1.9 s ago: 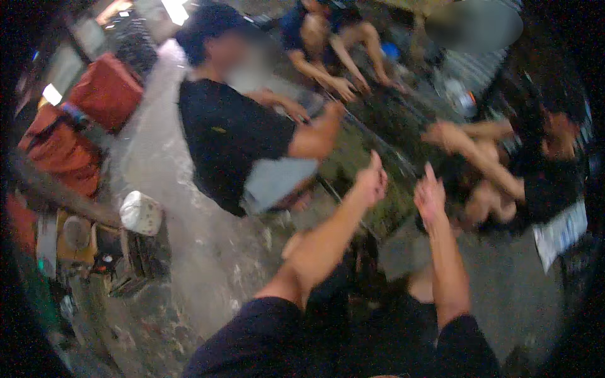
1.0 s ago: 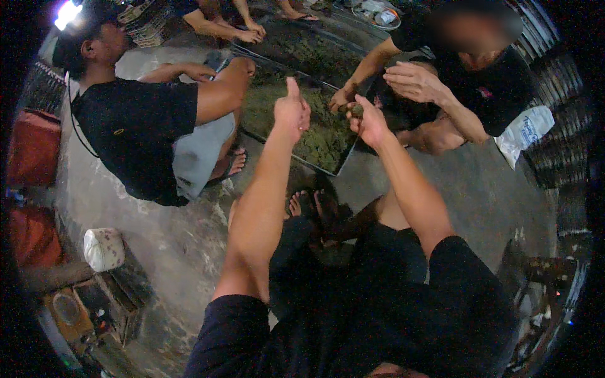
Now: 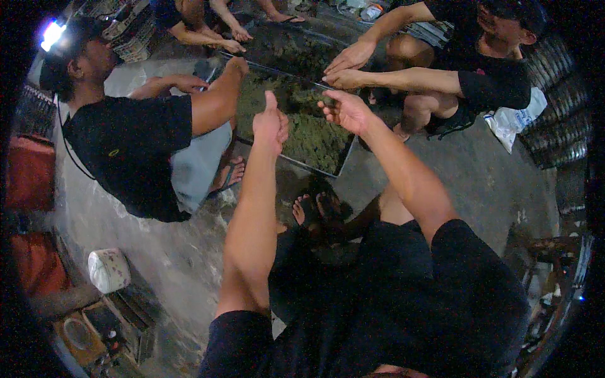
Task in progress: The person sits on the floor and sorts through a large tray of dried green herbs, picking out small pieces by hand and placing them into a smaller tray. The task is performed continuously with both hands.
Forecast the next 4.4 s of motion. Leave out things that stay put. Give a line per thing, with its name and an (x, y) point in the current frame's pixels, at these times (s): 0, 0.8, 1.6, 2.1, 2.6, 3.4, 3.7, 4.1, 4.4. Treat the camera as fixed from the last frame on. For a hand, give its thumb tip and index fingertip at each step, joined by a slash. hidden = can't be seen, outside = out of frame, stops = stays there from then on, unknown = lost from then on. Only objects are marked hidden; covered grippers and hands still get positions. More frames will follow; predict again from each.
left hand: (269, 93)/(278, 117) (270, 102)/(272, 137) (283, 124)/(274, 150) (293, 127)/(281, 150) (288, 125)/(279, 150) (312, 104)/(306, 125) (300, 108)/(297, 129) (299, 109)/(295, 128) (297, 114)/(293, 132)
right hand: (331, 84)/(328, 95) (311, 104)/(312, 107) (306, 146)/(302, 135) (308, 152)/(293, 149) (309, 147)/(304, 137) (340, 86)/(332, 88) (330, 93)/(325, 94) (323, 81)/(326, 90) (336, 72)/(334, 81)

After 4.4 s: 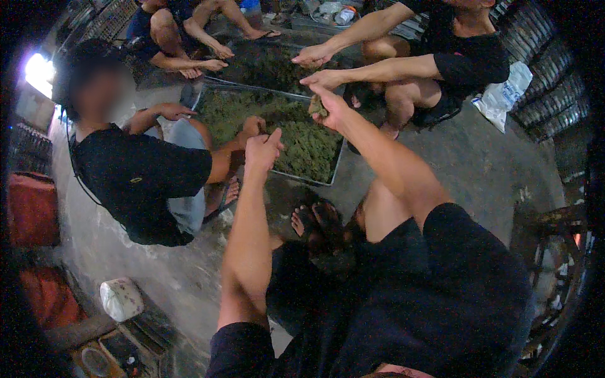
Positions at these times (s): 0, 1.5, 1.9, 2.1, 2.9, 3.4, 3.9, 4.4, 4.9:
green herb ball: hidden (289, 137) (289, 135) (294, 135) (292, 125) (290, 129) (294, 135) (296, 135) (291, 129)
green herb clump: (318, 108) (325, 113) (322, 108) (320, 110) (302, 115) (328, 110) (309, 118) (310, 119) (322, 113)
left hand: (279, 131)/(278, 149) (284, 119)/(294, 126) (285, 121)/(294, 123) (290, 118)/(297, 120) (287, 109)/(291, 107) (287, 108)/(288, 119) (295, 114)/(297, 117) (298, 116)/(298, 115) (291, 113)/(291, 112)
right hand: (312, 84)/(311, 93) (317, 89)/(313, 100) (323, 97)/(313, 100) (322, 106)/(312, 105) (305, 113)/(300, 102) (321, 90)/(322, 103) (305, 126)/(304, 113) (306, 126)/(301, 111) (325, 100)/(313, 103)

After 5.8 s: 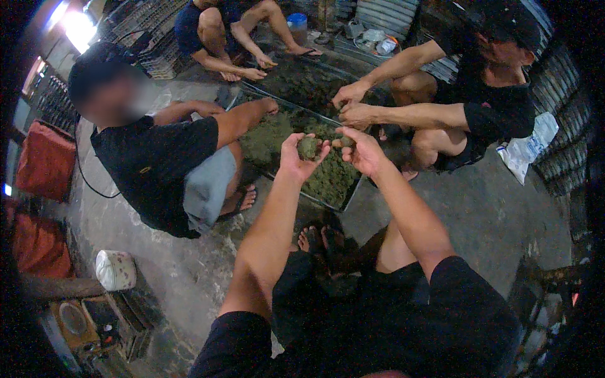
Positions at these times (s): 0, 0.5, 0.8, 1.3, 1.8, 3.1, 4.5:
green herb ball: (308, 147) (304, 144) (310, 130) (309, 136) (308, 140) (293, 144) (324, 150)
left hand: (305, 132)/(313, 134) (296, 126)/(302, 133) (301, 122)/(314, 122) (298, 115)/(309, 124) (295, 116)/(312, 125) (280, 120)/(292, 130) (329, 143)/(329, 135)
right hand: (347, 125)/(342, 134) (351, 121)/(348, 136) (358, 122)/(349, 128) (350, 124)/(344, 136) (355, 122)/(358, 140) (325, 170)/(323, 172) (333, 156)/(330, 136)

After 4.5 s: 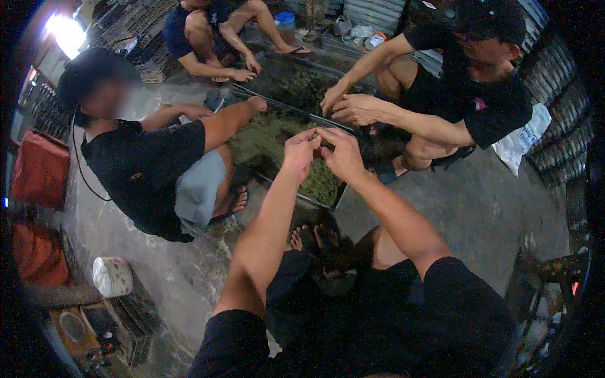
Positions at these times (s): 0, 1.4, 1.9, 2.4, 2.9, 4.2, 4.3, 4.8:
green herb ball: (314, 144) (295, 140) hidden hidden hidden (305, 142) (303, 141) (295, 142)
green herb clump: hidden (329, 142) hidden hidden hidden (334, 139) (343, 134) (341, 134)
left hand: (319, 136)/(319, 128) (289, 123)/(299, 130) (286, 116)/(292, 134) (321, 133)/(320, 134) (318, 133)/(319, 130) (309, 124)/(310, 128) (306, 124)/(308, 127) (291, 116)/(295, 130)
right hand: (323, 149)/(320, 129) (333, 119)/(327, 130) (331, 125)/(340, 143) (329, 150)/(323, 129) (322, 141)/(318, 127) (339, 124)/(333, 133) (342, 127)/(335, 130) (336, 114)/(341, 136)

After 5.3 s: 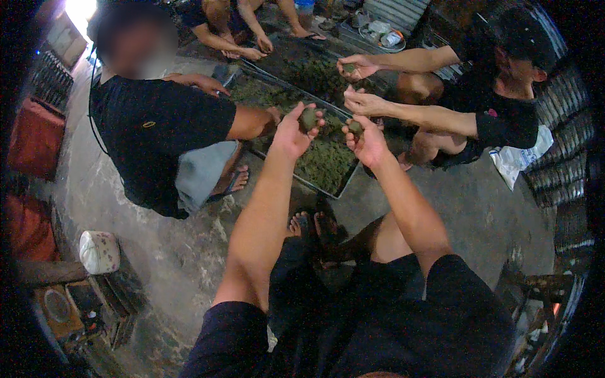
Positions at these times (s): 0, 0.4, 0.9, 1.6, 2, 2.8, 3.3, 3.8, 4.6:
green herb ball: (307, 119) (304, 130) (311, 125) (306, 129) (304, 130) hidden hidden hidden (317, 138)
left hand: (298, 102)/(312, 107) (296, 99)/(306, 117) (307, 102)/(320, 112) (303, 101)/(308, 115) (297, 106)/(307, 116) (317, 121)/(316, 119) (333, 127)/(339, 122) (322, 112)/(327, 117) (322, 112)/(325, 130)
right hand: (356, 113)/(351, 122) (354, 116)/(354, 130) (355, 122)/(354, 135) (343, 141)/(339, 148) (341, 126)/(337, 127) (320, 134)/(318, 111) (333, 139)/(331, 122) (355, 123)/(344, 119) (349, 114)/(353, 130)

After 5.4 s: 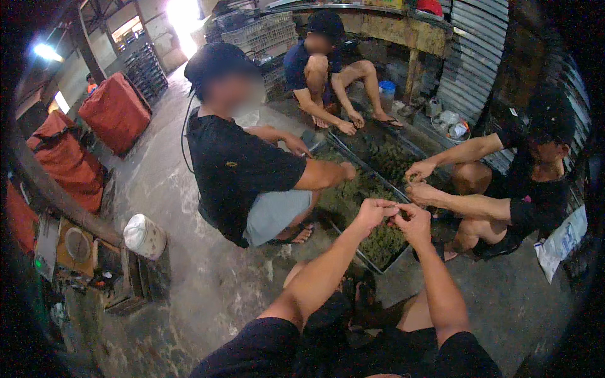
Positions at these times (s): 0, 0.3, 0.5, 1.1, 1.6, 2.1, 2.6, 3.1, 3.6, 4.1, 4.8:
green herb ball: (382, 216) (384, 217) (383, 214) (377, 213) (368, 206) (370, 202) (368, 200) (371, 199) (367, 209) (371, 208) (376, 206)
left hand: (397, 208)/(397, 207) (394, 201)/(393, 202) (392, 200)/(392, 200) (386, 199)/(387, 198) (371, 183)/(373, 198) (370, 180)/(376, 192) (368, 185)/(373, 193) (370, 180)/(373, 195) (371, 196)/(373, 200) (389, 206)/(387, 202) (379, 188)/(381, 201)
right hand: (398, 215)/(398, 207) (419, 206)/(412, 205) (419, 203)/(414, 208) (414, 200)/(407, 207) (409, 195)/(404, 208) (410, 198)/(410, 215) (409, 210)/(408, 221) (404, 218)/(402, 225) (416, 216)/(412, 218) (387, 215)/(389, 201) (413, 201)/(406, 207)

